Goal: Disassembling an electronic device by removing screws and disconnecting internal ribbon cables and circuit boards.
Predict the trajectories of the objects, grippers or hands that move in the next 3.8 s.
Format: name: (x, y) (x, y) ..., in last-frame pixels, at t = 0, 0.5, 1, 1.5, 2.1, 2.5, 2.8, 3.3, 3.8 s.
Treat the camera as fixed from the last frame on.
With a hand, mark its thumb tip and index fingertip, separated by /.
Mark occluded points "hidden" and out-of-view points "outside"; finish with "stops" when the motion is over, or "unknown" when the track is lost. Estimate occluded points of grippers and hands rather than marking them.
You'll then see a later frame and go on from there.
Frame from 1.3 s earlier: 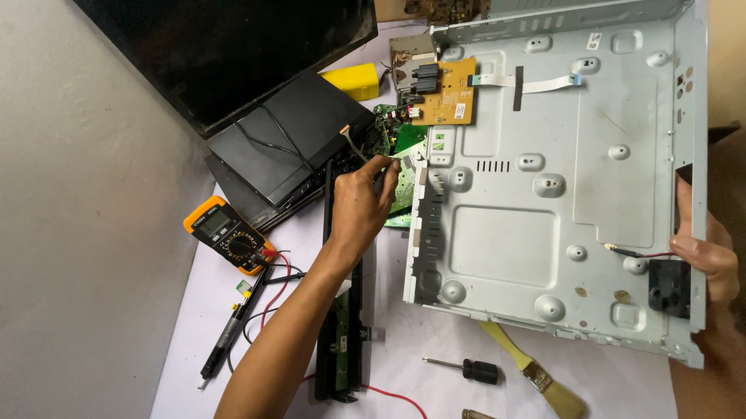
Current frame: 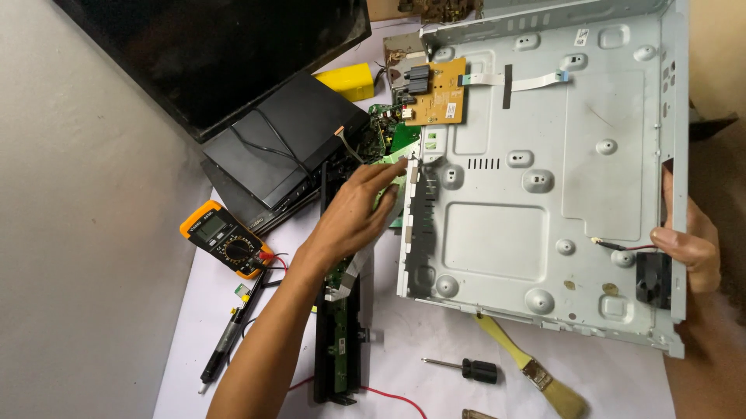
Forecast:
gray metal device chassis: (544, 178) (530, 192) (537, 170) (528, 166) (497, 219) (486, 236) (489, 242) (478, 238) (473, 241)
black front panel with green circuit board: (340, 297) (340, 297) (340, 297) (340, 297) (340, 297) (340, 297) (346, 232) stops
long white ribbon cable: (352, 270) hidden hidden hidden hidden (405, 299) stops
left hand: (393, 186)/(402, 157) (412, 179)/(419, 182) (414, 169)/(427, 164) (431, 147)/(460, 148) (529, 178)/(552, 155) (338, 205)/(342, 193) (355, 257)/(361, 225) (332, 243)/(328, 235) (334, 239)/(342, 238)
right hand: (704, 224)/(689, 154) (648, 243)/(638, 223) (647, 220)/(656, 176) (634, 208)/(637, 157) (605, 256)/(605, 207) (599, 276)/(590, 220) (602, 276)/(593, 223) (582, 283)/(581, 232) (578, 282)/(573, 235)

